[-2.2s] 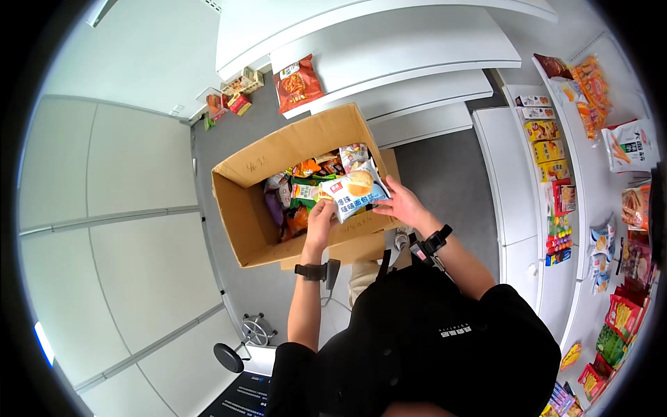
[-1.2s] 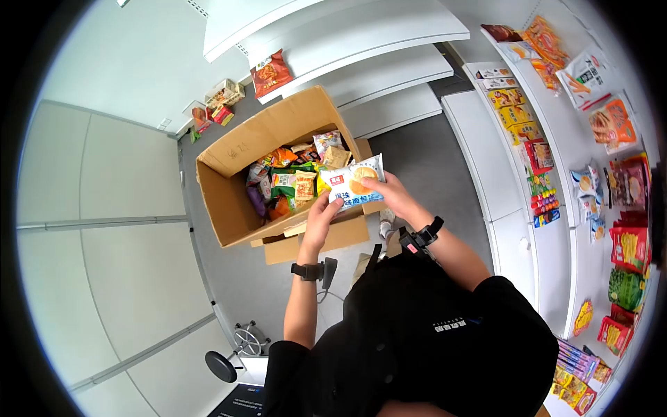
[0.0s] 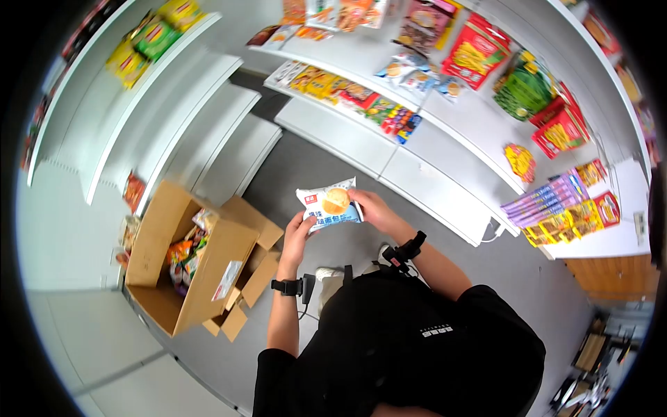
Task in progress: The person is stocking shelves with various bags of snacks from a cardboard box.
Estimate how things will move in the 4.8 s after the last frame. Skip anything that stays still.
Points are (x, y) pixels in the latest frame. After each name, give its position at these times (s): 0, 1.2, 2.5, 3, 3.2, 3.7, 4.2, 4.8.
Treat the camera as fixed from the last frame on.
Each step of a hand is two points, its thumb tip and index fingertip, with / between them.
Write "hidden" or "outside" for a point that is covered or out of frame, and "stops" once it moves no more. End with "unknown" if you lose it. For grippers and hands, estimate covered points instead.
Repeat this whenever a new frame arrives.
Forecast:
white and blue bread packet: (330, 204) (435, 147) (446, 97) stops
left hand: (311, 217)/(316, 213) (413, 146)/(411, 144) unknown
right hand: (351, 190)/(341, 197) (445, 164)/(438, 161) (444, 110)/(440, 108) (448, 120)/(440, 121) (450, 125)/(442, 125) (454, 136)/(446, 137) (440, 155)/(434, 156) (365, 148)/(359, 153)

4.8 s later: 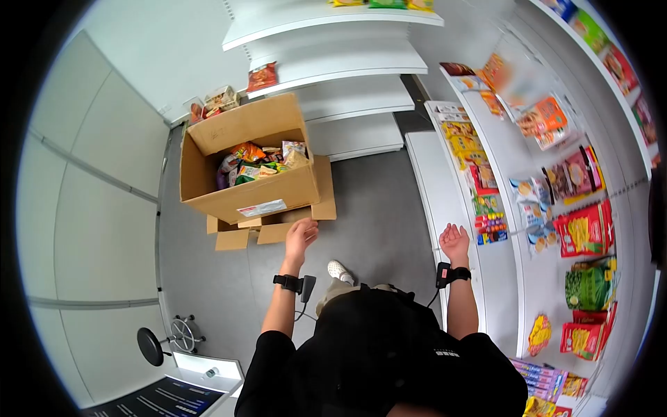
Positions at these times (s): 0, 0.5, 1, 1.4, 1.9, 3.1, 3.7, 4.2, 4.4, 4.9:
yellow Lay's chip bag: (268, 170) (268, 170) (268, 170) (268, 170) (268, 170) (268, 170) (277, 166) (246, 156) (237, 143) (230, 122)
left hand: (306, 221)/(311, 219) (262, 206)/(267, 205) (247, 188)/(253, 188) (237, 168)/(241, 175) (224, 172)/(229, 178) (222, 173)/(229, 177) (223, 174)/(230, 177) (222, 174)/(229, 174) stops
right hand: (461, 225)/(454, 225) (406, 176)/(400, 179) (355, 137)/(350, 142) (316, 110)/(310, 120) (300, 112)/(305, 125) (269, 168)/(276, 173) (278, 186)/(276, 190) (254, 154)/(256, 155) (250, 140)/(251, 140) (243, 112)/(244, 115)

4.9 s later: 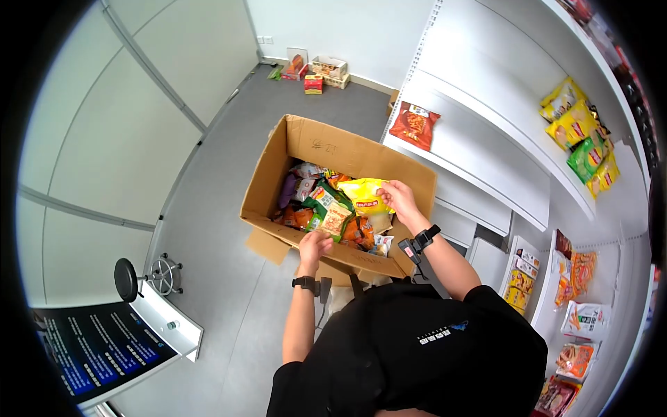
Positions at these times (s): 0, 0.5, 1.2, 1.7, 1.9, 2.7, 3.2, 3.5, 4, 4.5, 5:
yellow Lay's chip bag: (366, 196) (398, 206) (506, 266) (526, 298) (523, 284) (565, 203) (575, 157) (579, 143) stops
left hand: (318, 230)/(322, 230) (377, 228)/(363, 213) (486, 276)/(485, 267) (506, 303)/(505, 299) (509, 296)/(506, 292) (556, 223)/(552, 214) (567, 172)/(562, 163) (568, 150)/(563, 144) (565, 149)/(559, 138) (562, 152)/(556, 140) (527, 179)/(524, 185)
right hand: (385, 183)/(383, 187) (424, 195)/(420, 199) (530, 267)/(526, 270) (540, 306)/(537, 308) (535, 308)/(533, 306) (564, 238)/(559, 230) (578, 192)/(574, 183) (583, 178)/(579, 169) (579, 173)/(576, 165) (581, 186)/(579, 180) (556, 214)/(553, 216)

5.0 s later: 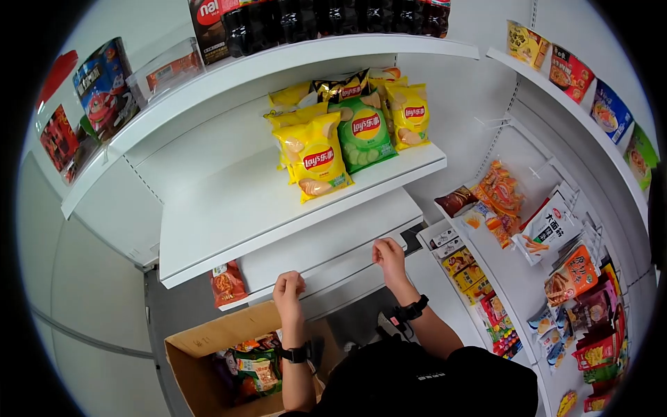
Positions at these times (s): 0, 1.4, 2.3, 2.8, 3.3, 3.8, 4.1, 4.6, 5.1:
left hand: (293, 273)/(298, 280) (349, 374)/(356, 376) outside outside (231, 409)/(234, 406) (221, 374)/(226, 372) (237, 363)/(244, 363) (244, 370)/(250, 373) (253, 369)/(254, 371)
right hand: (378, 241)/(376, 247) (424, 304)/(424, 309) (318, 351)/(320, 355) (272, 366)/(275, 371) (225, 339)/(227, 338) (213, 331)/(211, 317) stops

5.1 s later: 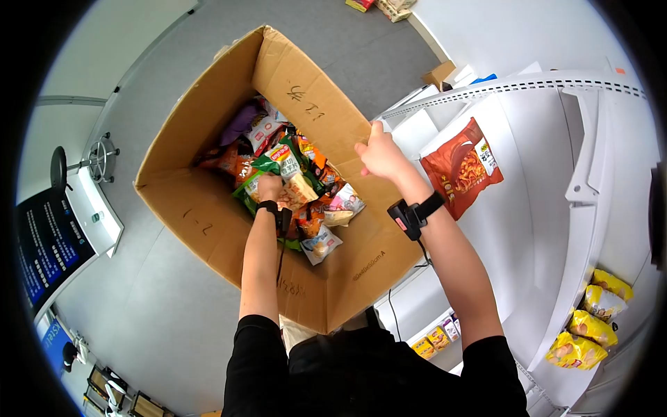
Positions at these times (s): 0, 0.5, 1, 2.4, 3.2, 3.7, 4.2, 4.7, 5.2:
dark green Lay's taro chip bag: (288, 167) (274, 170) (266, 202) (434, 380) (506, 404) (566, 376) (629, 313) (629, 266) (627, 259)
left hand: (279, 177)/(275, 177) (265, 182)/(260, 188) (246, 233)/(241, 245) outside/(421, 405) outside/(499, 415) (542, 414)/(546, 403) (615, 348)/(619, 333) (623, 295)/(625, 278) (624, 286)/(626, 265)
right hand: (359, 145)/(374, 130) (361, 145)/(370, 132) (357, 166)/(381, 134) outside/(430, 405) unknown

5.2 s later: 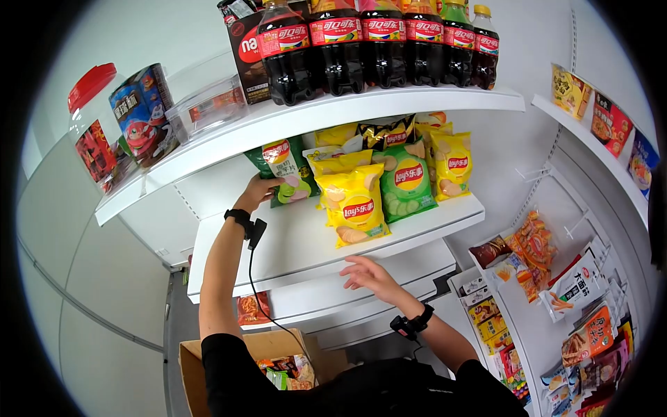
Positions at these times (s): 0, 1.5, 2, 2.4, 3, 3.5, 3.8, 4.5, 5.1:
left hand: (283, 179)/(280, 175) (321, 321)/(308, 308) (283, 397)/(277, 387) outside (246, 414)/(254, 415) (255, 406)/(261, 406) (257, 402)/(263, 402) (275, 396)/(283, 399) (273, 398)/(274, 396)
right hand: (354, 275)/(346, 260) (404, 302)/(391, 306) (364, 345)/(356, 350) (320, 370)/(318, 375) (297, 375)/(297, 377) (269, 353)/(272, 349) (239, 349)/(239, 338) (244, 348)/(244, 345) (247, 348)/(245, 343)

